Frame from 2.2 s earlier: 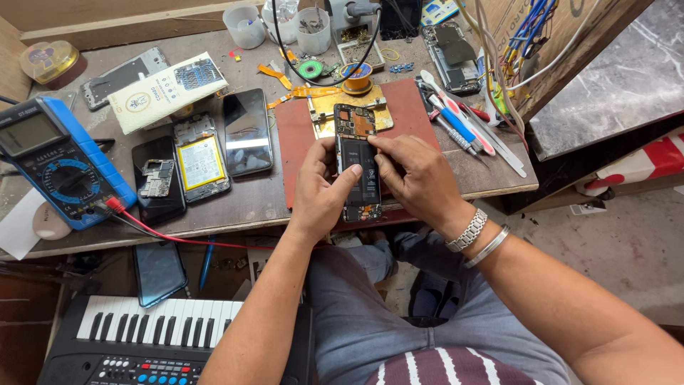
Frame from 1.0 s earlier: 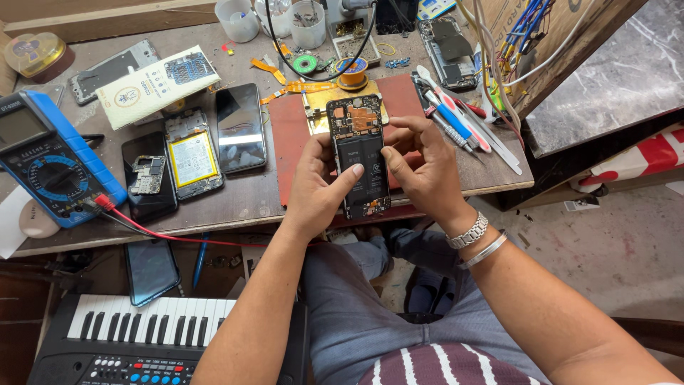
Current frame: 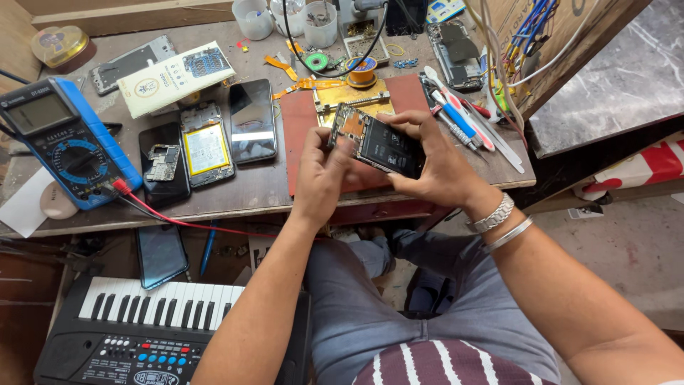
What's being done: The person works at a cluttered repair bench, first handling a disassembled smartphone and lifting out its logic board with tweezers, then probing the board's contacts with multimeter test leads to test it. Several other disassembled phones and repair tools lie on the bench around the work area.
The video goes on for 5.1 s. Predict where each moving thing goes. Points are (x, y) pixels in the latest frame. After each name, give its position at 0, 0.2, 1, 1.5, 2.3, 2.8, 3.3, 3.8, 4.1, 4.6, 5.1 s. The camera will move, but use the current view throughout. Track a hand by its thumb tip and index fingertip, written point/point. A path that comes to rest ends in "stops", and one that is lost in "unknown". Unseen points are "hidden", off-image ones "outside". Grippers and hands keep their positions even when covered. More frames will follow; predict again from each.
opened smartphone with black battery: (377, 142) (386, 148) (381, 159) (374, 161) (368, 162) (368, 162) (369, 161) (371, 162) (370, 160) (367, 161) (362, 162)
phone logic board: (349, 125) (356, 143) (350, 160) stops
left hand: (357, 121)/(354, 121) (330, 111)/(327, 126) (367, 175)/(352, 152) (366, 174)/(347, 142) (368, 175)/(343, 124) (367, 176)/(343, 124) (369, 173)/(342, 123) (370, 175)/(345, 128) stops
right hand: (374, 177)/(374, 101) (388, 177)/(380, 107) (389, 187)/(353, 135) (350, 146)/(353, 132) (353, 149)/(358, 136) (350, 150)/(357, 142) (347, 145)/(351, 124) (354, 142)/(356, 127) (360, 162)/(367, 152) stops

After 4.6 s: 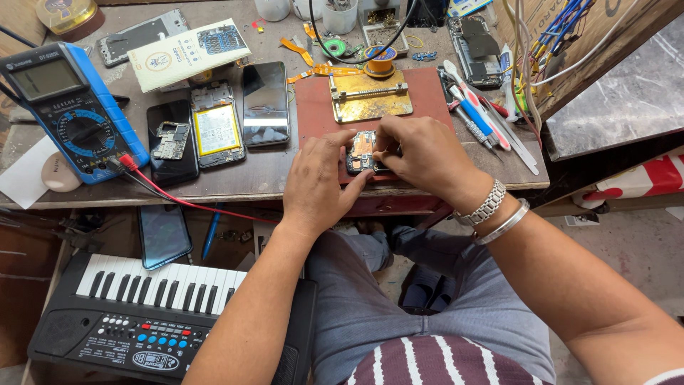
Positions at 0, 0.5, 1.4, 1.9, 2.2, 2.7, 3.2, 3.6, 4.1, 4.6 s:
opened smartphone with black battery: (378, 153) (373, 153) (380, 153) (376, 153) (375, 151) (393, 143) (393, 143) (394, 142) (389, 153) (390, 156)
right hand: (372, 153)/(379, 143) (367, 153)/(374, 141) (369, 147)/(373, 133) (373, 162)/(373, 148) (369, 166)/(372, 154) (369, 161)/(372, 150) (388, 158)/(370, 150) (391, 162)/(366, 146) (390, 135)/(377, 110) (362, 136)/(347, 108)

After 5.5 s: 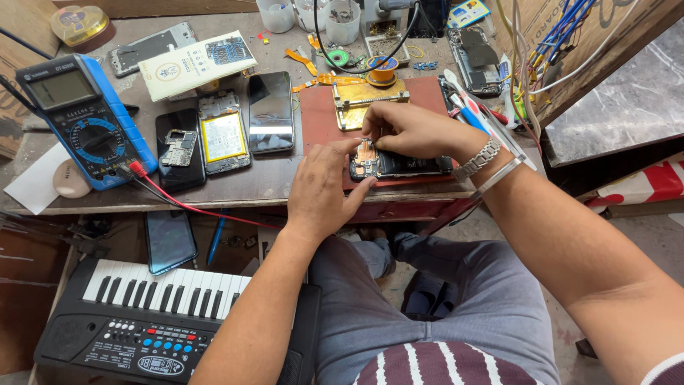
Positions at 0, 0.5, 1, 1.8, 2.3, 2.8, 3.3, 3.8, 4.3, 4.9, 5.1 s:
opened smartphone with black battery: (399, 161) (398, 163) (394, 156) (389, 145) (347, 154) (338, 158) (339, 160) (342, 161) (343, 162) stops
phone logic board: (364, 158) (364, 158) (365, 157) (360, 134) (324, 125) (321, 119) (328, 122) (331, 123) (331, 123) (335, 123) (338, 123)
metal tweezers: (513, 147) (513, 147) (513, 147) (513, 147) (513, 147) (508, 142) (497, 132) (498, 132) (498, 132) (523, 123) (502, 128)
left hand: (378, 175)/(363, 130) (378, 175)/(363, 131) (376, 179)/(360, 133) (360, 159)/(339, 137) (349, 154)/(349, 137) (345, 162)/(334, 134) (349, 166)/(331, 126) (352, 166)/(343, 134) (351, 167)/(341, 137) (354, 168)/(346, 142) (354, 169)/(347, 143)
right hand: (352, 147)/(340, 131) (351, 131)/(347, 120) (373, 158)/(370, 118) (376, 174)/(405, 100) (346, 174)/(372, 119) (507, 132)/(513, 126) (489, 127)/(501, 126) (495, 117)/(505, 120) (493, 138)/(497, 133) (520, 124)/(545, 111) (498, 127)/(530, 102)

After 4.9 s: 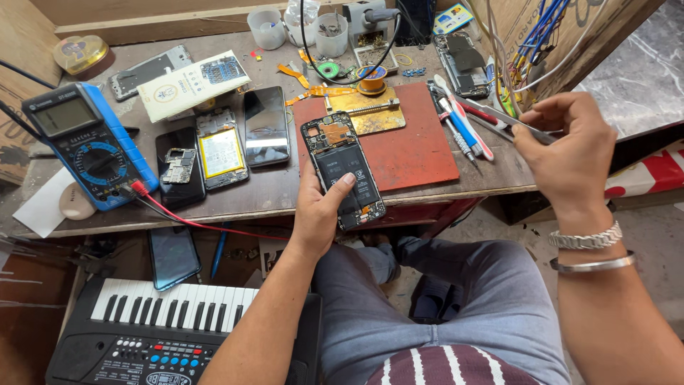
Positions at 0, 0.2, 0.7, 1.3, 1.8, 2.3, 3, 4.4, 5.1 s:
phone logic board: (329, 133) (332, 133) (338, 136) (339, 137) (340, 137) (335, 136) (339, 136) stops
metal tweezers: (513, 122) (492, 129) (436, 124) (440, 127) (429, 139) (414, 160) (423, 144) (421, 99) (405, 101)
right hand: (511, 123)/(535, 109) (489, 128)/(519, 102) (411, 139)/(412, 127) (399, 115)/(390, 111) (383, 132)/(378, 124) (368, 146)/(364, 128) (379, 124)/(375, 107) (375, 92)/(370, 94) (348, 126)/(349, 116)

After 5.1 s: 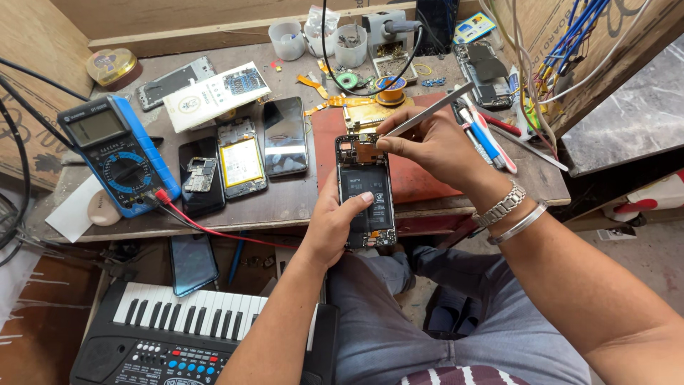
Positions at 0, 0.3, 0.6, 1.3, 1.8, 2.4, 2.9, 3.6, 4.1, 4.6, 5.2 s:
opened smartphone with black battery: (364, 190) (367, 193) (363, 190) (277, 149) (289, 149) stops
phone logic board: (361, 150) (363, 131) (420, 102) (420, 130) (411, 138) (408, 141) (404, 148) (393, 145) (392, 161) (392, 171) (393, 164)
metal tweezers: (425, 113) (438, 103) (490, 108) (491, 134) (480, 136) (478, 140) (474, 141) (471, 150) (463, 137) (450, 164) (453, 173)
left hand: (373, 191)/(369, 155) (378, 189)/(373, 157) (374, 189)/(369, 157) (294, 149)/(289, 122) (303, 152)/(264, 109) (295, 158)/(265, 117) (387, 163)/(377, 120) (410, 157)/(376, 94) (387, 174)/(387, 99) (379, 184)/(394, 101) (384, 176)/(338, 99)
right hand: (366, 137)/(367, 127) (371, 114)/(371, 111) (435, 77)/(436, 72) (425, 109)/(427, 103) (416, 123)/(420, 119) (412, 131)/(415, 126) (405, 133)/(411, 127) (406, 125)/(407, 112) (429, 110)/(415, 104) (394, 181)/(404, 147) (386, 173)/(400, 141)

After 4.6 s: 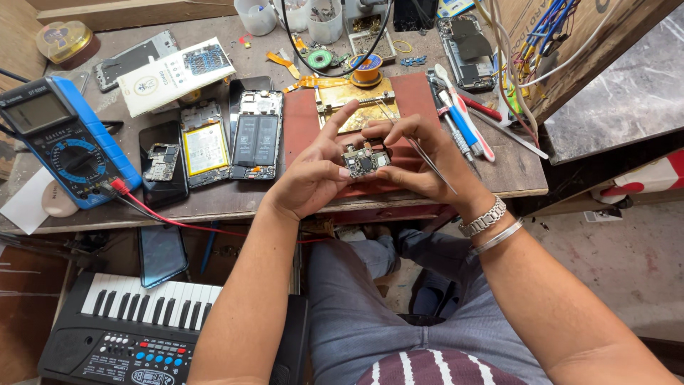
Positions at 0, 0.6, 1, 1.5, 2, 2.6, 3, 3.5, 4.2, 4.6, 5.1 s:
metal tweezers: (423, 153) (427, 163) (415, 163) (409, 158) (422, 136) (470, 113) (443, 117) (419, 102) (427, 124) stops
red and black multimeter test leads: (196, 228) (196, 228) (196, 228) (196, 228) (196, 228) (196, 228) (196, 228) (196, 228) (196, 228) (196, 228) (226, 238)
left hand: (350, 173)/(370, 83) (359, 163)/(305, 82) (358, 175)/(317, 91) (356, 175)/(333, 100) (354, 175)/(338, 109) (355, 176)/(338, 109) (353, 174)/(338, 111) (352, 180)/(340, 122) (355, 159)/(343, 104) (357, 150)/(348, 103) (353, 149)/(347, 109)
right hand: (367, 169)/(377, 134) (358, 162)/(372, 128) (356, 164)/(367, 139) (358, 167)/(364, 135) (381, 122)/(373, 106) (427, 105)/(429, 153) (416, 125)/(441, 128) (410, 115)/(425, 91) (404, 125)/(390, 121) (309, 241)/(305, 210) (333, 268)/(336, 256)

